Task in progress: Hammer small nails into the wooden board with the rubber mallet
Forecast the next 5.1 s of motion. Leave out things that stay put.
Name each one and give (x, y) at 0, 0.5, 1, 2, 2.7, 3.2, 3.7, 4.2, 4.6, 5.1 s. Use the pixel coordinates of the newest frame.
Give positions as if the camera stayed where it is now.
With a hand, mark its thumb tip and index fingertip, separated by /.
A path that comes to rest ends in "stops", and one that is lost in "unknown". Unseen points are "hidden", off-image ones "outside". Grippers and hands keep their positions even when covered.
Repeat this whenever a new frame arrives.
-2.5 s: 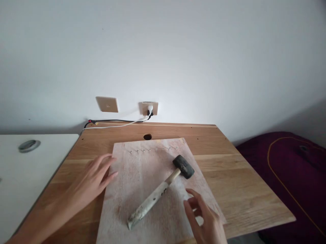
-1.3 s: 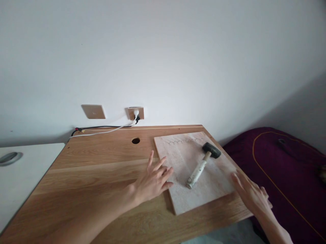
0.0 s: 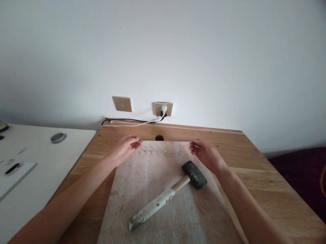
pale square wooden board: (167, 188) (167, 188) (167, 188) (167, 188) (167, 188) (167, 188) (164, 178) (163, 170) (139, 173) (115, 175)
bunch of small nails: (163, 152) (163, 151) (160, 152) (163, 148) (157, 160) (164, 160) stops
left hand: (139, 139)/(138, 140) (149, 148)/(146, 153) (153, 153)/(151, 154) (159, 154)/(156, 156) unknown
right hand: (194, 139)/(187, 148) (178, 147)/(183, 151) (169, 151)/(177, 156) (169, 144)/(169, 150) (156, 160)/(150, 161) (217, 202)/(212, 191) (205, 225)/(208, 199) (207, 191)/(201, 180) (181, 190)/(183, 176) (156, 194)/(159, 180)

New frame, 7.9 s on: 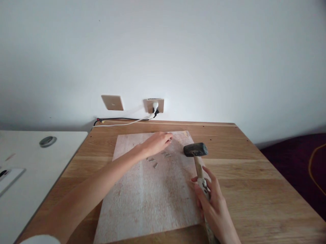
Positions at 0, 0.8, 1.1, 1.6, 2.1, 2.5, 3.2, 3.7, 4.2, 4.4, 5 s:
black rubber mallet with pale handle: (201, 180) (206, 181) (204, 167) (198, 163) (197, 166) (202, 169) (197, 166) (188, 164) (197, 166) (196, 166) (182, 163)
left hand: (169, 142)/(172, 144) (178, 142)/(181, 142) (180, 142)/(181, 141) (179, 143)/(182, 132) (160, 146)/(161, 148) (168, 140)/(173, 140) (170, 141)/(171, 142) (166, 146)/(168, 141) (165, 142)/(169, 143) (163, 141)/(166, 142) (160, 143)/(161, 137)
right hand: (195, 183)/(202, 168) (198, 174)/(196, 171) (197, 162)/(195, 158) (192, 160)/(192, 152) (192, 163)/(191, 154) (195, 164)/(194, 158) (191, 162)/(190, 154) (184, 163)/(183, 152) (191, 162)/(191, 154) (190, 163)/(191, 154) (178, 161)/(175, 151)

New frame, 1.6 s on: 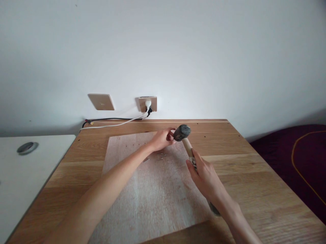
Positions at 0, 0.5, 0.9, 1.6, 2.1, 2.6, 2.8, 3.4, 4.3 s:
black rubber mallet with pale handle: (194, 161) (193, 165) (198, 166) (193, 164) (184, 162) (192, 164) (192, 164) (177, 162) (186, 163)
left hand: (174, 142)/(177, 131) (155, 146)/(157, 148) (163, 140)/(169, 139) (165, 141)/(166, 141) (161, 145)/(163, 140) (160, 142)/(164, 143) (158, 141)/(161, 142) (155, 143)/(156, 137) (152, 141)/(156, 142)
right hand: (188, 159)/(188, 150) (187, 163)/(186, 153) (191, 163)/(190, 157) (187, 161)/(186, 153) (180, 162)/(179, 151) (187, 162)/(187, 153) (186, 162)/(187, 153) (173, 161)/(171, 150) (181, 162)/(179, 152)

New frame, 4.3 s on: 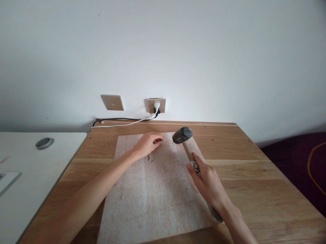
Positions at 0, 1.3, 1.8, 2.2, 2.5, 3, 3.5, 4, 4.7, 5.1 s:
black rubber mallet with pale handle: (194, 165) (179, 164) (187, 165) (183, 165) (174, 164) (173, 163) (177, 165) (175, 165) (165, 163) (166, 163)
left hand: (160, 142)/(164, 142) (160, 169)/(159, 172) (153, 142)/(155, 143) (151, 143)/(152, 145) (150, 144)/(155, 138) (150, 160)/(153, 156) (148, 162)/(152, 163) (144, 144)/(148, 145) (146, 144)/(149, 141) (145, 145)/(149, 137)
right hand: (189, 163)/(187, 154) (176, 163)/(173, 153) (182, 163)/(182, 154) (179, 165)/(177, 155) (170, 163)/(167, 153) (169, 163)/(167, 152) (172, 164)/(172, 154) (170, 164)/(169, 154) (159, 163)/(158, 151) (161, 163)/(161, 151)

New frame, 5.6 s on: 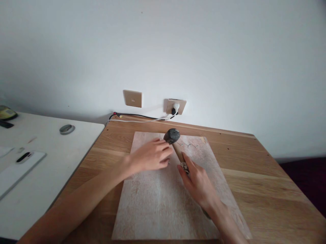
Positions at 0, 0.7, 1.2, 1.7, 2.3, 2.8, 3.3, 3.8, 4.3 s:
black rubber mallet with pale handle: (184, 165) (190, 167) (188, 167) (175, 163) (181, 165) (181, 166) (175, 163) (169, 164) (194, 186)
left hand: (166, 157)/(165, 157) (156, 141)/(159, 141) (156, 143)/(159, 143) (152, 143)/(154, 139) (146, 145)/(148, 146) (149, 142)/(152, 144) (149, 143)/(151, 143) (147, 144)/(152, 136) (150, 144)/(152, 137)
right hand: (180, 165)/(179, 153) (185, 166)/(184, 154) (182, 166)/(182, 154) (172, 164)/(168, 150) (177, 165)/(175, 153) (177, 166)/(175, 153) (170, 163)/(169, 152) (165, 164)/(162, 151) (189, 180)/(184, 175)

